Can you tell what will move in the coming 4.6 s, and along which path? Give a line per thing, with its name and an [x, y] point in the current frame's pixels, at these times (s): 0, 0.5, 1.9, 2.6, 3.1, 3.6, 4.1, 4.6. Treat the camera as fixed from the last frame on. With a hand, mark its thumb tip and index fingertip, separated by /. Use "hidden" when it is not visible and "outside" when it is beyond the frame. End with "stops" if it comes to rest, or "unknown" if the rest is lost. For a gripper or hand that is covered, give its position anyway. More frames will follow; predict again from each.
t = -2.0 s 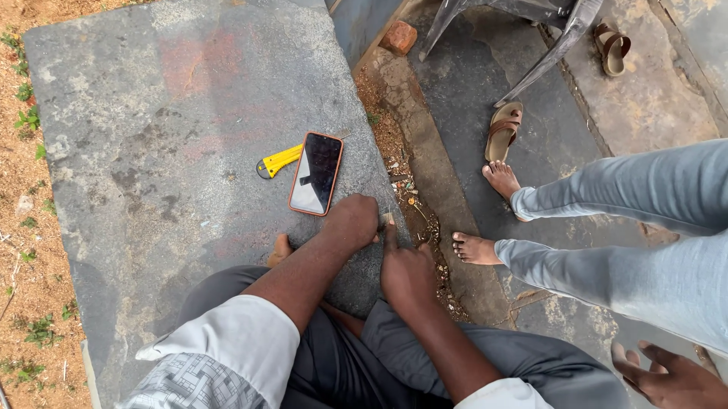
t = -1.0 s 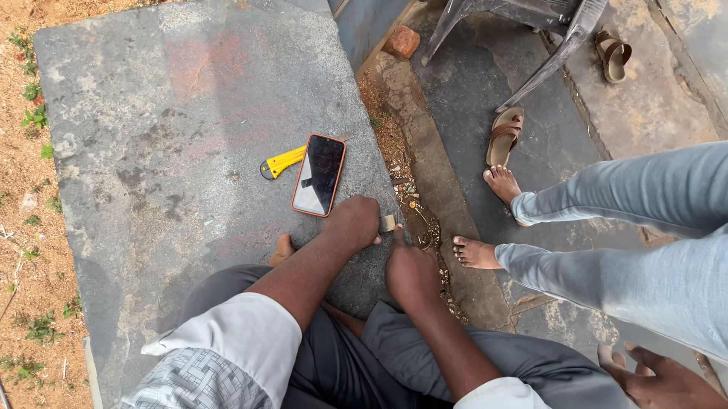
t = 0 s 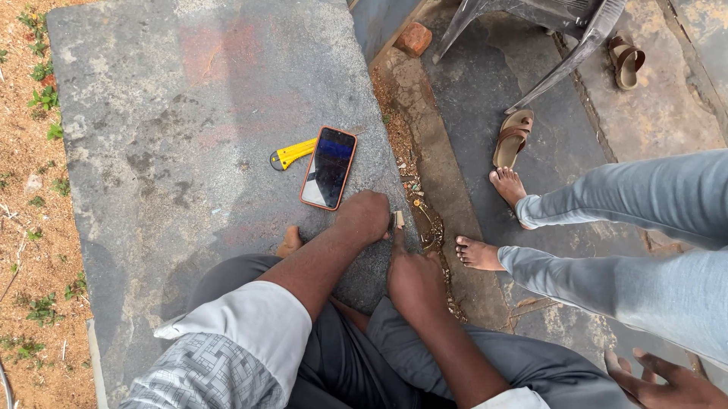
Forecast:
slim orange-yellow utility knife: hidden hidden hidden hidden [401, 223] [402, 208] hidden hidden

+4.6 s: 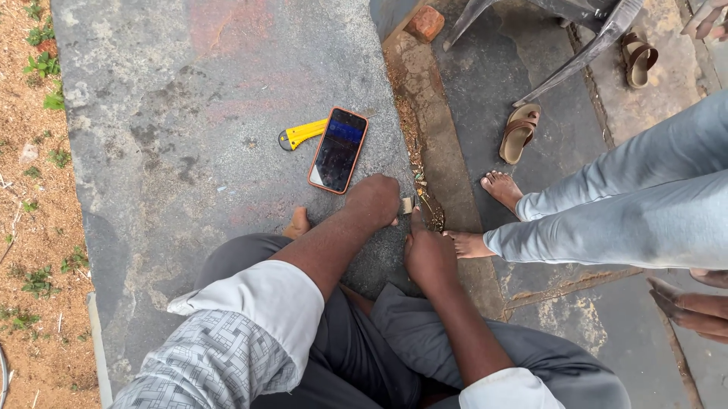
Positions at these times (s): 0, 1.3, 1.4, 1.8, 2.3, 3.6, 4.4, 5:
slim orange-yellow utility knife: hidden [407, 205] [405, 202] [413, 197] [416, 238] [415, 210] [419, 219] [413, 221]
left hand: [394, 220]/[386, 195] [391, 221]/[381, 205] [391, 219]/[382, 203] [393, 219]/[383, 203] [394, 224]/[382, 201] [393, 203]/[392, 196] stops
right hand: [409, 237]/[419, 210] [403, 240]/[413, 206] [405, 238]/[412, 208] [411, 233]/[418, 200] [414, 250]/[420, 213] [423, 227]/[423, 224] [420, 233]/[426, 203] [409, 228]/[418, 203]

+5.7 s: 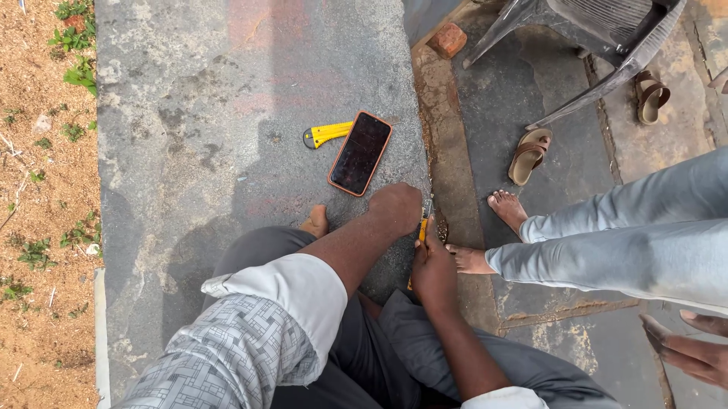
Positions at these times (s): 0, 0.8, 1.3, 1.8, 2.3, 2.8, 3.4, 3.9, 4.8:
left hand: [410, 209]/[409, 203] [411, 213]/[409, 208] [410, 212]/[409, 205] [401, 210]/[399, 206] [405, 218]/[401, 205] [402, 212]/[400, 207] [406, 221]/[402, 207] [404, 223]/[397, 206] [403, 212]/[402, 208]

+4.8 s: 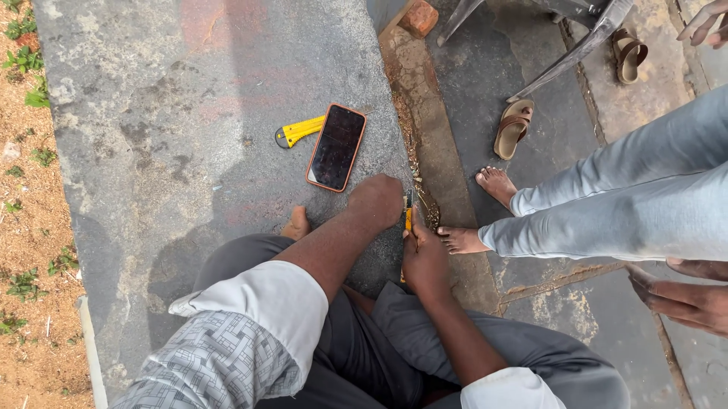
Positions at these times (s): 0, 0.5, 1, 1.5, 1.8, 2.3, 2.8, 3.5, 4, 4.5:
right hand: [406, 233]/[415, 204] [412, 223]/[423, 196] [403, 226]/[411, 200] [403, 232]/[411, 206] [406, 234]/[417, 207] [413, 227]/[423, 199] [413, 226]/[423, 200] [409, 235]/[417, 209] [415, 241]/[418, 203] [410, 249]/[415, 208]

